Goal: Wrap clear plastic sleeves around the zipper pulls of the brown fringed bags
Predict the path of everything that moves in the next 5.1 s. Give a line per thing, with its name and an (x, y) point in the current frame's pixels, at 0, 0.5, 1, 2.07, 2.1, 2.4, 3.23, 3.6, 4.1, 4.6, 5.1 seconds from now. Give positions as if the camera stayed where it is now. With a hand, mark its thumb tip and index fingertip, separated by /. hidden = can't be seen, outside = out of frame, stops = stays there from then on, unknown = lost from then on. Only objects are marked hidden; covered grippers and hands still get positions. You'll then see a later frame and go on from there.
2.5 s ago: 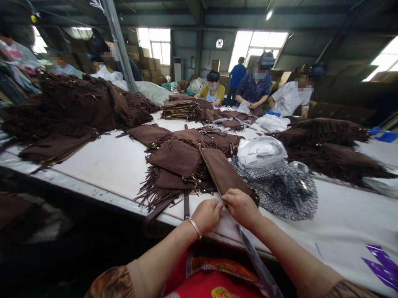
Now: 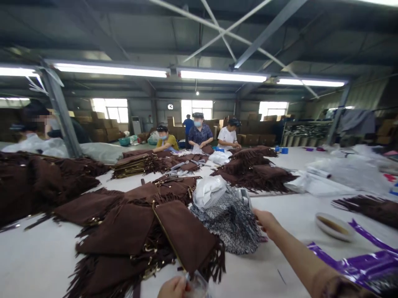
brown fringed bag: (188, 234) (187, 236) (186, 235) (181, 234) (181, 234) (182, 236) (175, 235) (174, 229) (174, 230) (176, 232) (178, 237)
clear plastic sleeve: (199, 286) outside outside outside outside outside outside outside outside outside outside
left hand: (193, 273)/(187, 292) (193, 241)/(191, 253) (190, 274)/(189, 291) (182, 291)/(185, 288) (181, 292)/(185, 286) (181, 288)/outside outside outside outside outside (181, 296)/outside
right hand: (253, 210)/(252, 216) (254, 214)/(255, 220) (266, 227)/(267, 236) (185, 275)/(194, 294) (185, 276)/(194, 295) (190, 291)/(187, 297) (183, 273)/(178, 276) (173, 283)/(170, 288) (175, 287)/(172, 296) (178, 293)/outside (181, 296)/outside

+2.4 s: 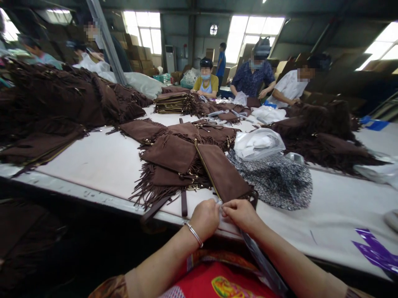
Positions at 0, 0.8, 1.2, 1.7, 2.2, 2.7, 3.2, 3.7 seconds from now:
brown fringed bag: (221, 172) (218, 169) (216, 165) (216, 165) (218, 167) (221, 172) (222, 178) (229, 180)
clear plastic sleeve: (259, 255) (253, 248) (252, 247) (254, 250) (255, 254) (260, 260) (259, 254) (261, 256)
left hand: (218, 204)/(217, 212) (214, 211)/(215, 215) (208, 215)/(212, 215) (208, 216)/(212, 214) (215, 213)/(215, 217) (221, 210)/(219, 216) (226, 209)/(222, 219) (222, 207)/(222, 218)
right hand: (225, 209)/(221, 211) (224, 197)/(219, 198) (212, 199)/(209, 201) (213, 202)/(210, 206) (218, 207)/(216, 211) (221, 210)/(215, 210) (248, 207)/(242, 203) (264, 209)/(258, 204)

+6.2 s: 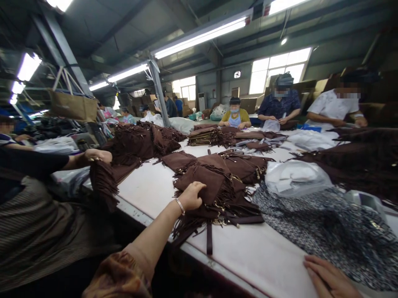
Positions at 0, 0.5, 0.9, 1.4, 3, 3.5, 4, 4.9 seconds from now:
brown fringed bag: (203, 180) (217, 173) (235, 174) (227, 171) (224, 178) (225, 179) (225, 180) (227, 183)
clear plastic sleeve: hidden hidden hidden hidden hidden (315, 230) (272, 286) hidden
left hand: (199, 196)/(205, 185) (207, 176)/(213, 174) (240, 178)/(248, 174) (229, 188)/(231, 190) (251, 227)/(253, 235) (257, 235)/(256, 239) (264, 243)/(258, 248) unknown
right hand: (309, 273)/(304, 263) (312, 269)/(306, 259) (247, 225)/(248, 209) (261, 241)/(260, 243) unknown

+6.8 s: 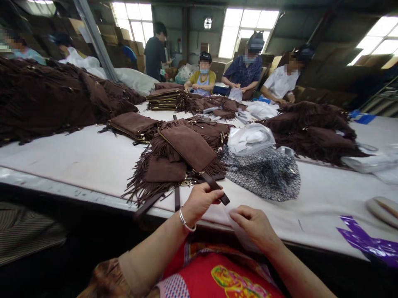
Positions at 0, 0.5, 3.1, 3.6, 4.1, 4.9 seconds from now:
clear plastic sleeve: (241, 232) (230, 227) (216, 212) (216, 210) (212, 207) (207, 208)
left hand: (224, 192)/(223, 189) (226, 202)/(224, 201) (203, 177)/(207, 175) (203, 180)/(206, 181) (201, 177)/(204, 178) (200, 175)/(202, 176)
right hand: (231, 214)/(234, 223) (225, 212)/(221, 213) (207, 175)/(205, 181) (207, 172)/(205, 179) (206, 172)/(206, 170) (204, 173)/(205, 177)

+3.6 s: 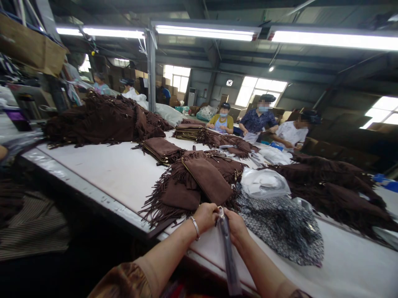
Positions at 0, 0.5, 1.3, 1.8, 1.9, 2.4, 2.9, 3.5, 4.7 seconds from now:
clear plastic sleeve: (228, 252) (224, 248) (219, 247) (224, 243) (221, 241) (221, 236) (221, 241) (213, 252) (213, 266)
left hand: (218, 214)/(221, 216) (217, 210)/(219, 212) (216, 208)/(217, 210) (223, 215)/(222, 223) (225, 219)/(225, 227) (225, 234)/(226, 235) (223, 227)/(227, 239) (216, 234)/(223, 244) (223, 247)/(222, 246)
right hand: (223, 206)/(220, 213) (222, 206)/(221, 203) (220, 207)/(220, 211) (221, 201)/(220, 205) (221, 202)/(221, 206) (228, 211)/(226, 219) (222, 208)/(222, 211) (233, 221)/(230, 212) (220, 236)/(216, 237)

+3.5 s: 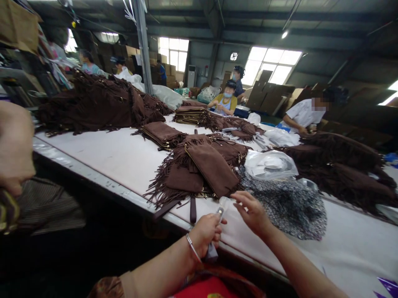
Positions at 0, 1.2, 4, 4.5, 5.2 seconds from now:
clear plastic sleeve: (216, 229) (216, 241) (223, 211) stops
left hand: (219, 214)/(225, 222) (225, 224)/(224, 224) (224, 215)/(227, 226) (223, 219)/(224, 226) (221, 226)/(222, 230)
right hand: (235, 201)/(232, 193) (222, 216)/(219, 216) unknown

